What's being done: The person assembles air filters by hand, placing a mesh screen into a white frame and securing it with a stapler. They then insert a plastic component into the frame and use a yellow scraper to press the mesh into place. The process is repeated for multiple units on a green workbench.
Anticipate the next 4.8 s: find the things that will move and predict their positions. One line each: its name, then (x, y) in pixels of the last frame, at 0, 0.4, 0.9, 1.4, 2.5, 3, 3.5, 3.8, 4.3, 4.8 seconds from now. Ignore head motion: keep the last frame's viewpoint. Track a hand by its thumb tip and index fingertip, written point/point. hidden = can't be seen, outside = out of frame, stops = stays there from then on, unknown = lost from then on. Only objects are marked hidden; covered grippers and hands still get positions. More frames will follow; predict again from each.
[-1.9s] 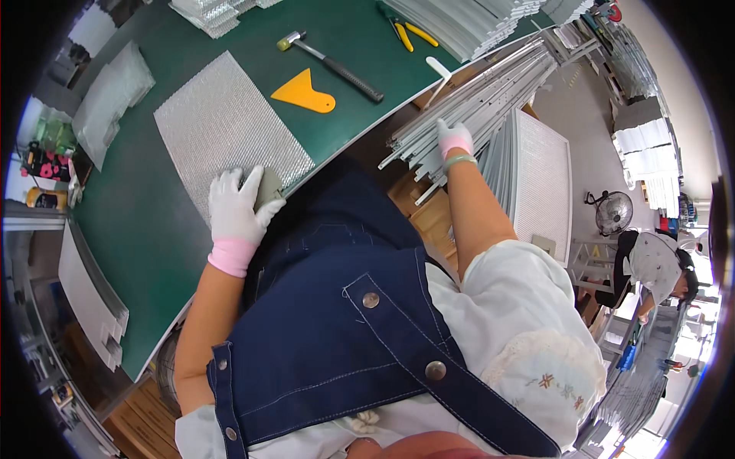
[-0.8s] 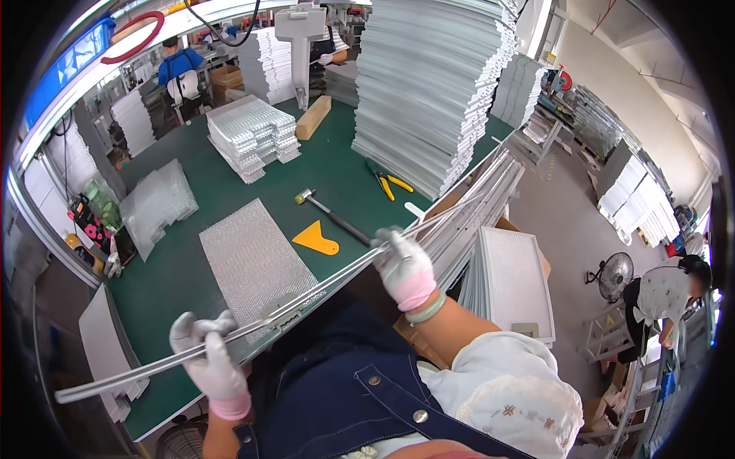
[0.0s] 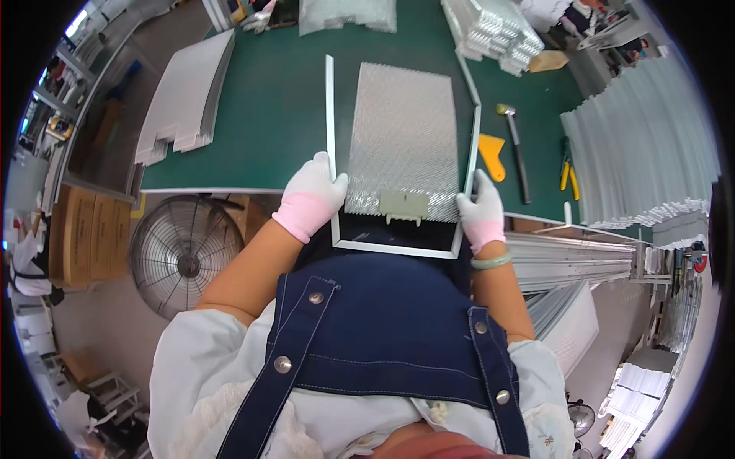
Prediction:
silver mesh screen with plastic latch: (404, 140) (404, 140) (404, 140) (404, 140) (391, 150) (390, 160) (391, 165) (387, 167) (383, 165) (402, 139)
white metal frame strip: (396, 249) (395, 255) (410, 263) (395, 257) (389, 243) (389, 243) (392, 240) (387, 246) (453, 183) (489, 145)
left hand: (344, 175)/(325, 172) (350, 204)/(351, 209) (340, 221)/(341, 225) (339, 219)/(342, 217) (339, 205)/(343, 194) (348, 199)/(348, 193) (355, 201)/(360, 197) (341, 202)/(346, 195) (333, 168)/(342, 167) (336, 104)/(349, 98)
right hand: (461, 194)/(474, 170) (455, 213)/(459, 205) (441, 236)/(434, 237) (448, 222)/(442, 221) (446, 213)/(442, 206) (444, 207)/(434, 204) (444, 204)/(438, 199) (443, 211)/(436, 203) (437, 222)/(420, 209) (450, 235)/(442, 200)

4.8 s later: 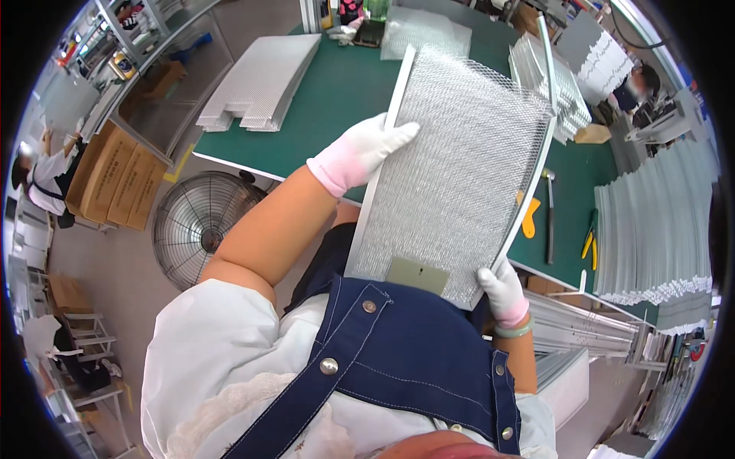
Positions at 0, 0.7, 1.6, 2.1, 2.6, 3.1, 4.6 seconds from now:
silver mesh screen with plastic latch: (452, 178) (461, 162) (473, 240) (468, 252) (468, 249) (465, 248) (450, 257)
white metal frame strip: (531, 197) (554, 179) (521, 183) (541, 223) (537, 208) (528, 200) (500, 199)
left hand: (414, 129)/(422, 127) (440, 84)/(449, 87) (382, 274)/(385, 266) (525, 238)/(512, 212) (518, 223)/(503, 197) (507, 212)/(498, 186) (483, 208)/(467, 186)
right hand: (479, 271)/(477, 240) (478, 277)/(477, 238) (548, 260)/(543, 249) (542, 240)/(555, 238) (555, 231)/(556, 226) (545, 222)/(556, 229) (513, 219)/(526, 222)

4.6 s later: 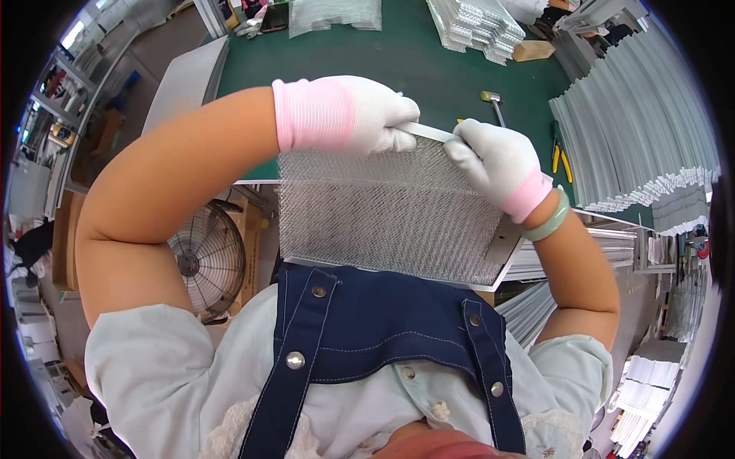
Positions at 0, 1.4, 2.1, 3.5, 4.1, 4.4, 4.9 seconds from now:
silver mesh screen with plastic latch: (388, 207) (388, 201) (385, 200) (385, 203) (390, 202) (391, 193) (377, 192)
white metal frame strip: (425, 131) (416, 147) (417, 144) (417, 147) (419, 145) (416, 126) (377, 122)
yellow plastic scraper: (461, 120) (474, 132) (459, 165) (447, 157) (460, 118) (450, 115) (431, 109)
left hand: (407, 145)/(384, 129) (390, 144)/(378, 144) (392, 140)/(381, 141) (396, 144)/(382, 144) (395, 142)/(381, 141) (400, 126)/(384, 123) (337, 122)/(328, 120)
right hand: (446, 147)/(466, 146) (472, 149)/(492, 149) (473, 188)/(479, 180) (445, 189)/(446, 187) (474, 143)/(479, 139) (429, 113)/(436, 123) (411, 126)/(437, 137)

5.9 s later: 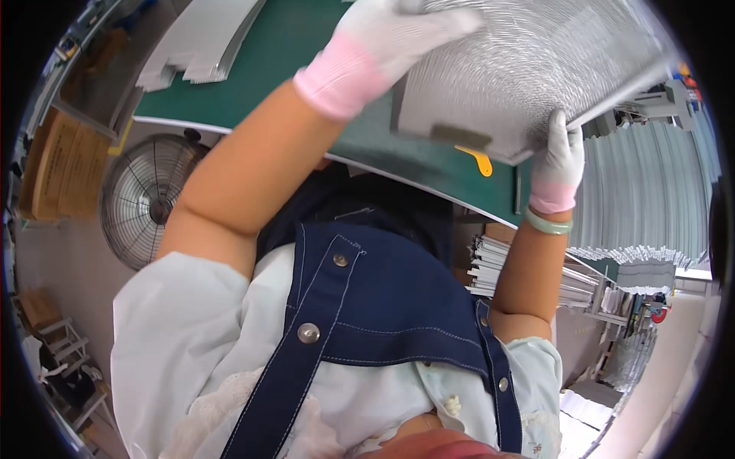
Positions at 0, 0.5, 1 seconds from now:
silver mesh screen with plastic latch: (517, 69) (523, 204) (473, 263)
white metal frame strip: (614, 96) (534, 200) (431, 313)
left hand: (457, 60)/(450, 25) (450, 192)/(455, 180) (412, 251)/(437, 239)
right hand: (560, 111)/(550, 99) (464, 192)/(459, 177) (452, 189)/(446, 171)

